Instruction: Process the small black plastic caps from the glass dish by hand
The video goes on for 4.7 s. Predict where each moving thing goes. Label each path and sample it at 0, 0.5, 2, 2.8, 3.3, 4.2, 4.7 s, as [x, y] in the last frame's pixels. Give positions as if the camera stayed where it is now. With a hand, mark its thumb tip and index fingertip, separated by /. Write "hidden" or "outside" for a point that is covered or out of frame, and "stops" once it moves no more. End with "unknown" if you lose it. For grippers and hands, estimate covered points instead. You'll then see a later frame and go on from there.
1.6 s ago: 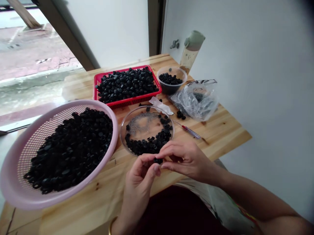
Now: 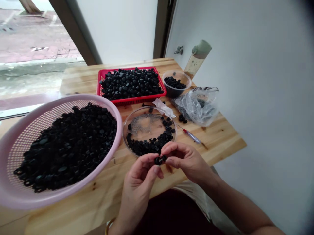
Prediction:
small black plastic cap: [160, 160] [156, 164] [153, 168] [152, 173] [158, 183] [161, 157] hidden
left hand: [157, 164]/[158, 157] [153, 167]/[153, 159] [153, 170]/[154, 163] [150, 174]/[154, 168] [154, 183]/[161, 179] [146, 179]/[148, 160] [140, 171]/[147, 164]
right hand: [166, 162]/[162, 156] [165, 164]/[161, 161] [156, 172]/[154, 171] [155, 179]/[151, 177] [162, 201]/[157, 180] [157, 163]/[158, 156] [136, 91]/[131, 77]

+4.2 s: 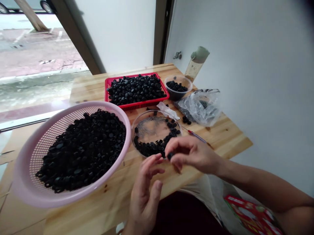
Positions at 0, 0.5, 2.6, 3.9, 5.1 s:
small black plastic cap: hidden hidden hidden [183, 122] [185, 139]
left hand: [157, 178]/[158, 159] [151, 171]/[157, 164] [153, 170]/[163, 164] [156, 132]/[157, 134] [152, 131]/[152, 134]
right hand: [168, 160]/[167, 155] [142, 96]/[137, 84] unknown

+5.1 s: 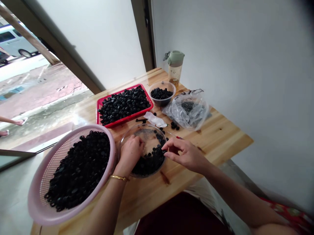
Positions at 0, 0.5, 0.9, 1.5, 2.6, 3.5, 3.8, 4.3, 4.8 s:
small black plastic cap: [164, 151] [159, 151] [161, 152] [162, 150] [147, 159] [141, 173] [147, 161] [148, 164] [133, 174]
left hand: [141, 143]/[142, 145] [138, 142]/[140, 144] [140, 144]/[140, 146] [142, 143]/[143, 144] [143, 163]/[145, 163] [135, 176]/[140, 170] [98, 162]/[104, 160] [103, 151]/[105, 149] [128, 174]/[128, 165]
right hand: [165, 154]/[163, 151] [159, 154]/[158, 150] [161, 154]/[160, 150] [161, 152]/[160, 149] [147, 162]/[147, 157] [143, 175]/[141, 172] [146, 165]/[145, 161] [147, 166]/[146, 161] [135, 177]/[131, 172]

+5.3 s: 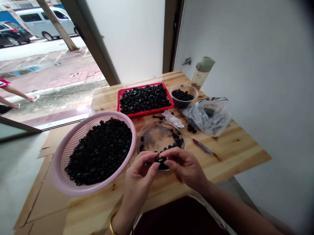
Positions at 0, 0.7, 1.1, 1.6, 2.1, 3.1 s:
small black plastic cap: [163, 159] [166, 159] [161, 165] [156, 169] [153, 173] [159, 185]
black plastic cap with loop: [156, 159] [156, 162] [151, 164] [151, 168] [151, 173] [159, 185]
left hand: [157, 162]/[159, 156] [157, 165]/[155, 157] [151, 166]/[149, 160] [152, 172]/[150, 163] [153, 176]/[150, 170] [158, 189]/[160, 182]
right hand: [164, 162]/[159, 158] [166, 162]/[165, 156] [160, 168]/[158, 165] [157, 171]/[153, 169] [155, 176]/[151, 175] [159, 194]/[159, 183]

